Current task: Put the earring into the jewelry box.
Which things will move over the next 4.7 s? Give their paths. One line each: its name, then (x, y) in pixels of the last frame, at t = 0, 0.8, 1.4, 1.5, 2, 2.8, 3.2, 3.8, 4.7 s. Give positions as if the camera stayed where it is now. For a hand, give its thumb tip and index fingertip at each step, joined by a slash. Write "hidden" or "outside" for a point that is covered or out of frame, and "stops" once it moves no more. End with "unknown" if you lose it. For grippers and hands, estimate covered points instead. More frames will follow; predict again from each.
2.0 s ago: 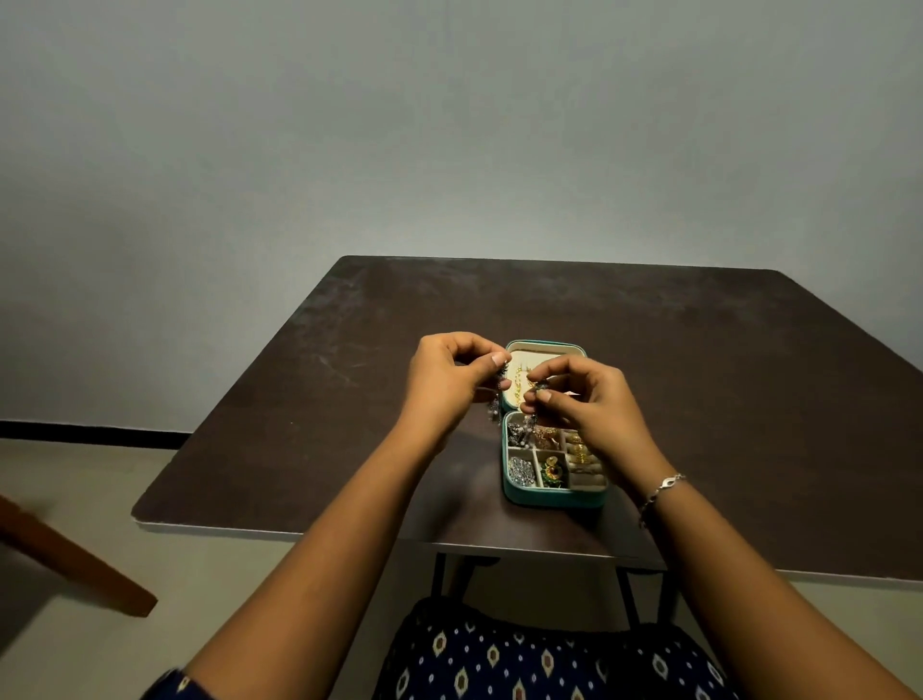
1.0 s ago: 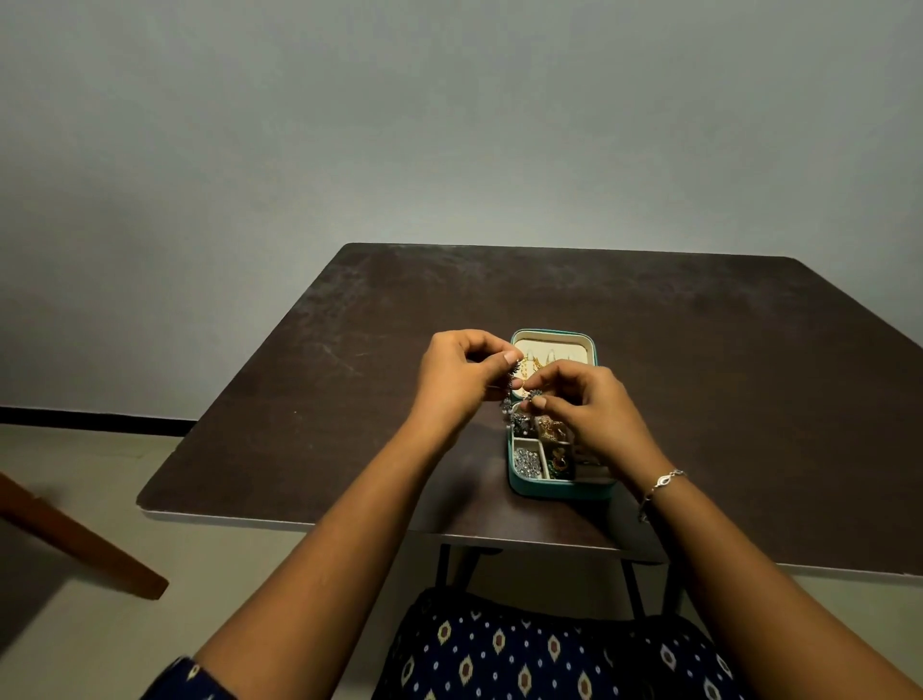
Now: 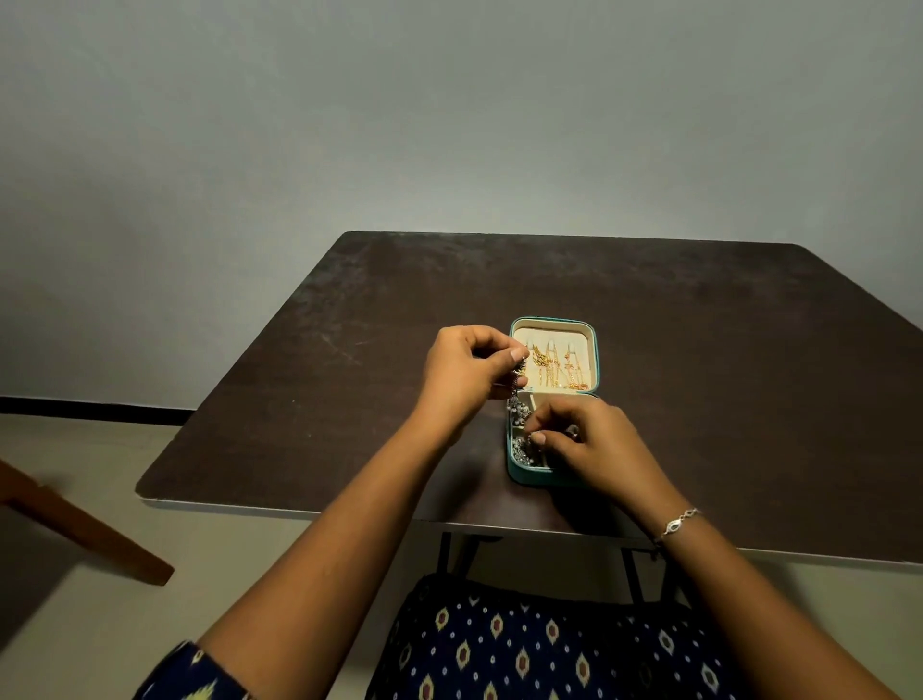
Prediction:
teal jewelry box: (555, 427) (555, 427) (555, 427) (555, 427) (555, 427) (555, 427) (555, 427) (622, 396) (624, 394)
silver dangling earring: (518, 394) (522, 416) hidden hidden hidden (586, 386) stops
left hand: (518, 351)/(524, 353) (531, 389)/(537, 391) (527, 436)/(530, 439) (522, 437)/(527, 443) (535, 388)/(527, 358) (540, 394)/(507, 365) (533, 367)/(505, 351) (589, 326)/(604, 335) (578, 367)/(583, 328)
right hand: (529, 432)/(520, 435) (636, 415)/(619, 406) (632, 426)/(608, 415) (641, 434)/(600, 413) (595, 515)/(587, 438) (590, 455)/(586, 386) (614, 401)/(618, 357) (687, 334)/(650, 343) (673, 328)/(648, 338)

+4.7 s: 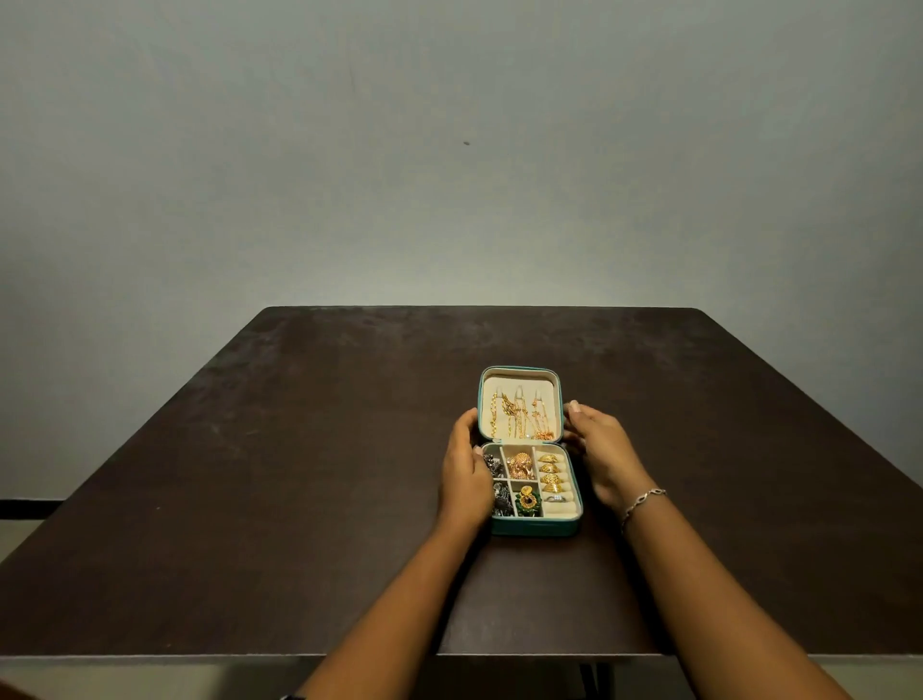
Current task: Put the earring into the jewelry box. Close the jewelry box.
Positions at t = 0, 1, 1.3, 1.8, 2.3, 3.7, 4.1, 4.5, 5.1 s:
left hand: (475, 450)/(480, 409) (464, 412)/(487, 408) (470, 405)/(497, 408) (456, 413)/(496, 412) (489, 451)/(516, 437) (462, 440)/(463, 437) (450, 468)/(458, 470) (472, 511)/(467, 508) (490, 465)/(476, 434)
right hand: (566, 406)/(542, 417) (601, 419)/(559, 435) (564, 438)/(548, 416) (518, 537)/(548, 427) (527, 538)/(547, 434) (531, 536)/(545, 447) (533, 534)/(545, 446) (533, 536)/(545, 447) (545, 539)/(584, 446)

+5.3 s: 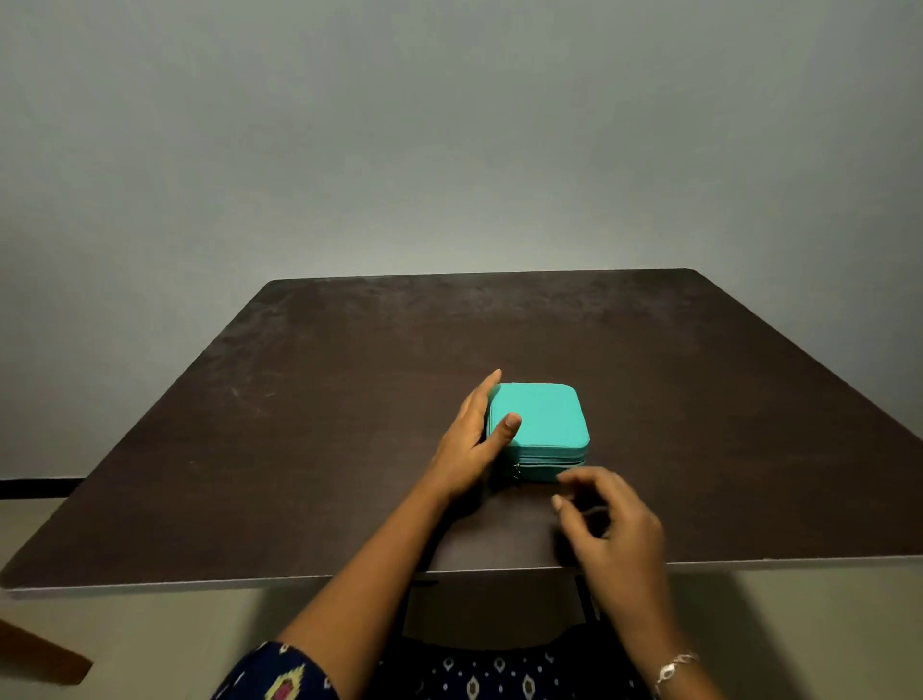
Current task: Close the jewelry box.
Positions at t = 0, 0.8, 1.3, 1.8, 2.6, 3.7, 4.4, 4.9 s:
teal jewelry box: (539, 429) (538, 432) (536, 430) (536, 430) (537, 429) (535, 430) (517, 390) (486, 357)
left hand: (527, 412)/(500, 370) (543, 465)/(508, 384) (540, 466)/(507, 387) (537, 462)/(505, 387) (542, 462)/(508, 386) (543, 462)/(504, 381) (507, 409)/(486, 374) (484, 377)/(461, 348)
right hand: (554, 501)/(551, 482) (530, 468)/(532, 471) (578, 492)/(585, 489) (608, 485)/(618, 482) (603, 407)/(607, 411) (579, 388)/(563, 386) (572, 380)/(545, 366) (523, 340)/(501, 347)

